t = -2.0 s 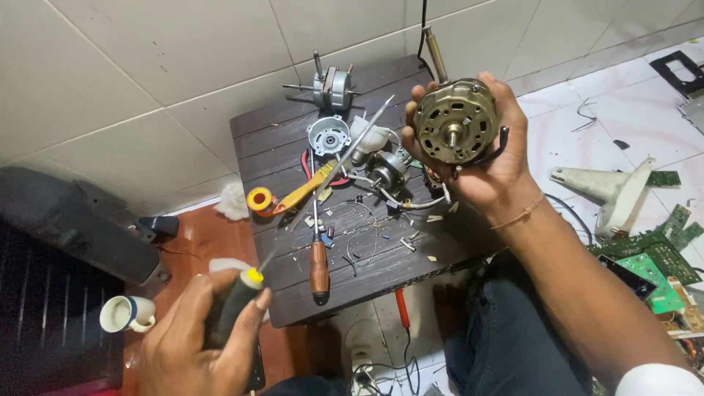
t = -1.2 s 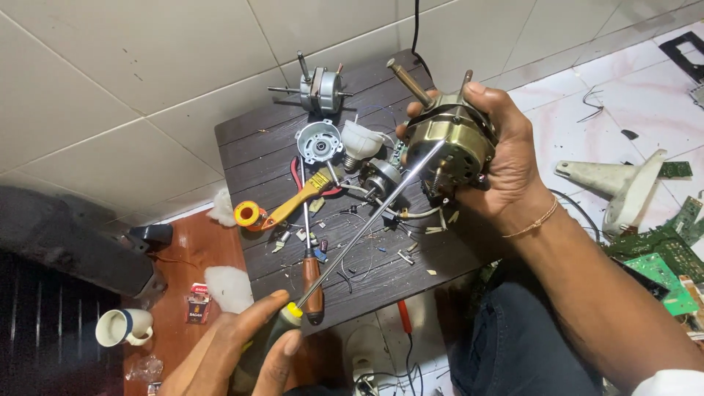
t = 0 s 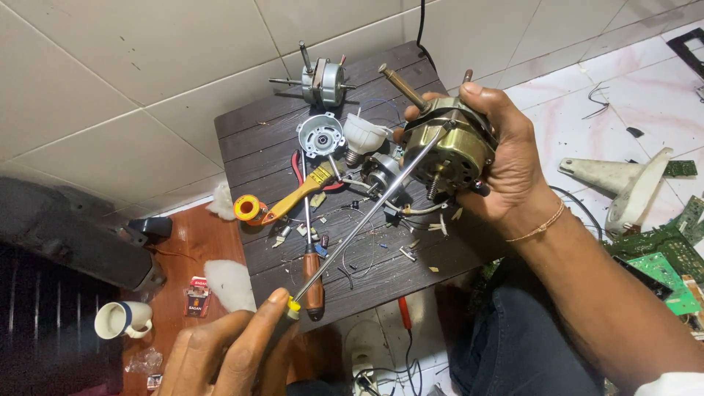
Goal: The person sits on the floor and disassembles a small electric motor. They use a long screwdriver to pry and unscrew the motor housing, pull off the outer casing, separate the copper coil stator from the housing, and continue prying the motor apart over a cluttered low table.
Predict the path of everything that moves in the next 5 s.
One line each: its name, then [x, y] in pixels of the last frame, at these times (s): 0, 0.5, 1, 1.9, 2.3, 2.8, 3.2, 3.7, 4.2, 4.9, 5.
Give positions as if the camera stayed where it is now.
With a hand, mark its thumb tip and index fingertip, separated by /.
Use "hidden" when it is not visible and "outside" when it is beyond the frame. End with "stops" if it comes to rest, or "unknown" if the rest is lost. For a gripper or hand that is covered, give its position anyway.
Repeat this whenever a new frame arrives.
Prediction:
brass-colored electric motor: [450, 143] [447, 145] [446, 144] [429, 170] [429, 175] [424, 180] [431, 174] [427, 179] [425, 190] [424, 201] [425, 203]
long screwdriver with black and yellow handle: [338, 253] [338, 253] [335, 256] [330, 267] [322, 272] [327, 273] [337, 269] [321, 269] [320, 282] [325, 287] [329, 287]
left hand: [286, 327]/[279, 299] [286, 331]/[278, 301] [281, 329]/[279, 299] [279, 332]/[286, 299] [266, 345]/[273, 298] [284, 343]/[282, 301] [305, 340]/[305, 301] [267, 338]/[275, 297] [257, 355]/[272, 308] [276, 354]/[282, 312] [281, 357]/[288, 314]
right hand: [475, 91]/[433, 94] [468, 94]/[427, 99] [457, 103]/[426, 97] [427, 130]/[413, 127] [427, 135]/[412, 132] [416, 143]/[409, 142] [426, 136]/[420, 134] [423, 134]/[410, 138] [422, 146]/[402, 140] [418, 166]/[405, 156] [419, 164]/[404, 158]

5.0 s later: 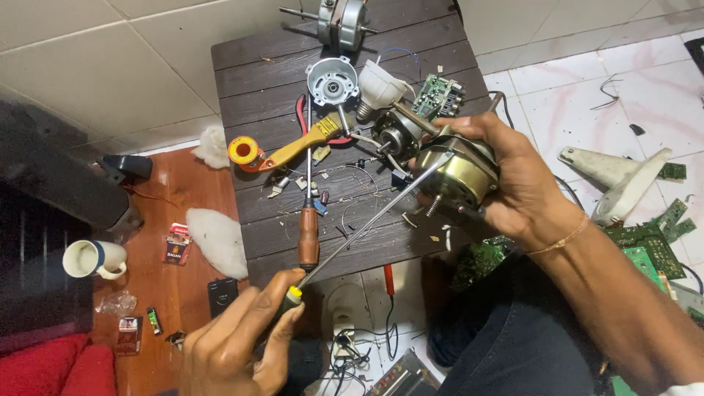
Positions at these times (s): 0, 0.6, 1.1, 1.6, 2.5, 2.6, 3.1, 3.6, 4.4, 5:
brass-colored electric motor: [456, 172] [458, 165] [462, 154] [459, 155] [458, 151] [458, 150] [458, 155] [453, 165] [453, 158] [457, 152]
long screwdriver with black and yellow handle: [340, 250] [347, 247] [333, 237] [330, 237] [337, 237] [338, 237] [333, 244] [335, 248] [333, 239] [334, 243]
left hand: [285, 317]/[296, 273] [303, 318]/[312, 277] [261, 302]/[283, 256] [250, 313]/[279, 257] [272, 307]/[290, 262] [273, 307]/[290, 262] [270, 317]/[288, 267] [282, 315]/[293, 273] [271, 309]/[287, 259] [266, 308]/[285, 262]
right hand: [462, 126]/[439, 119] [466, 119]/[449, 115] [472, 108]/[445, 103] [471, 105]/[443, 105] [470, 102]/[445, 100] [471, 100]/[446, 98] [472, 105]/[448, 99] [462, 117]/[448, 114] [461, 109]/[436, 109] [467, 99]/[441, 98]

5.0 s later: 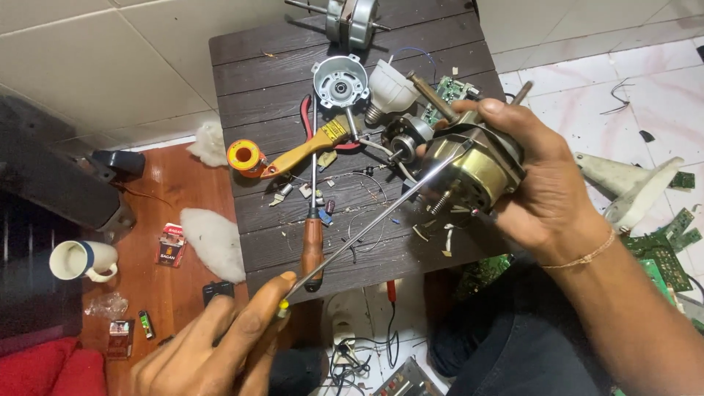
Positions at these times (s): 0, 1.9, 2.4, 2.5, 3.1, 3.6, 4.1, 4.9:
brass-colored electric motor: [472, 164] [476, 351] [467, 352] [465, 351] [470, 352] [469, 352] [467, 350] [464, 347]
long screwdriver with black and yellow handle: [336, 255] outside outside outside outside outside outside outside
left hand: [261, 325]/[283, 276] outside outside outside outside outside outside outside
right hand: [488, 110]/[455, 105] [486, 325]/[465, 310] [473, 317]/[454, 308] [472, 316]/[453, 309] [476, 316]/[453, 311] [475, 316]/[451, 311] stops

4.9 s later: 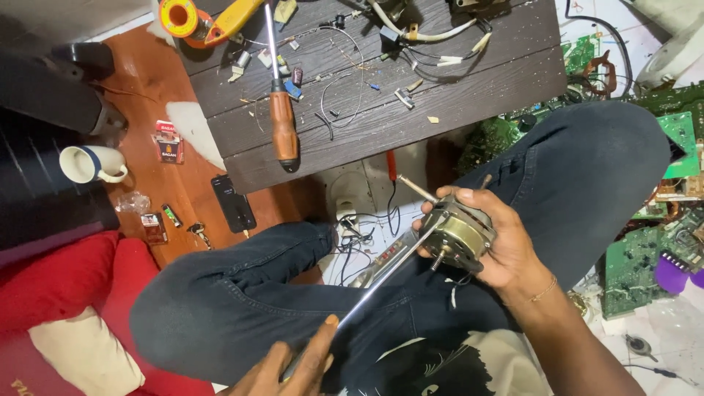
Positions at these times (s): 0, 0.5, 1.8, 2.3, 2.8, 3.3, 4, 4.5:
long screwdriver with black and yellow handle: [362, 300] [360, 301] [356, 293] stops
left hand: [325, 356]/[332, 318] [323, 352]/[328, 320] [309, 347]/[320, 314] [307, 340]/[322, 309] [303, 342]/[319, 310] stops

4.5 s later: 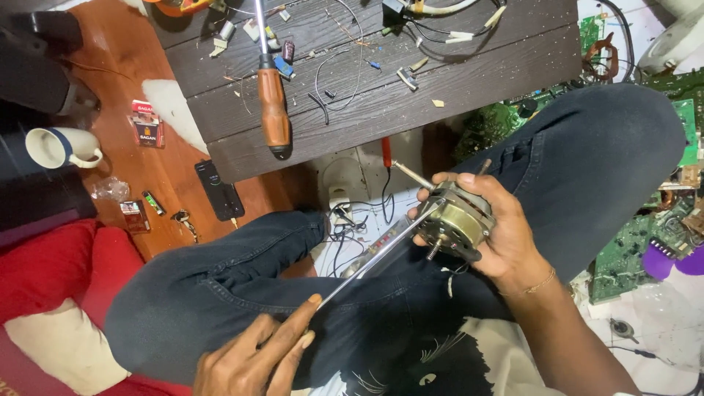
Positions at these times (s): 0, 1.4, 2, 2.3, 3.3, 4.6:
brass-colored electric motor: [454, 220] [451, 216] [449, 216] [454, 221] [467, 226] [474, 222]
left hand: [294, 338]/[309, 303] [298, 333]/[315, 299] [299, 332]/[317, 296] [301, 335]/[317, 297] [316, 331]/[330, 297] [300, 313]/[306, 281]
right hand: [470, 179]/[437, 176] [467, 178]/[438, 173] [465, 178]/[438, 172] [461, 189]/[442, 178] [483, 191]/[463, 180] [492, 194]/[469, 178]

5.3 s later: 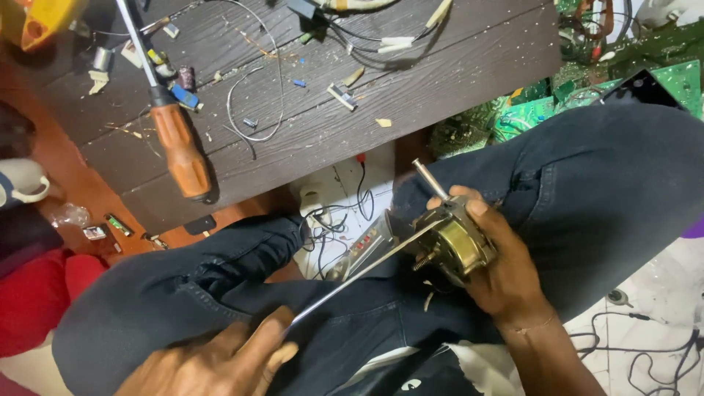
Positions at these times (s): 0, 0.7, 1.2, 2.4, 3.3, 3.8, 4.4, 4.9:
brass-colored electric motor: [455, 240] [464, 236] [466, 239] [479, 345] hidden hidden hidden hidden
long screwdriver with black and yellow handle: [330, 296] [334, 292] [334, 292] hidden [251, 256] [235, 264] [283, 288] [297, 276]
left hand: [279, 350]/[285, 315] [293, 345]/[294, 330] [290, 337]/[298, 338] unknown

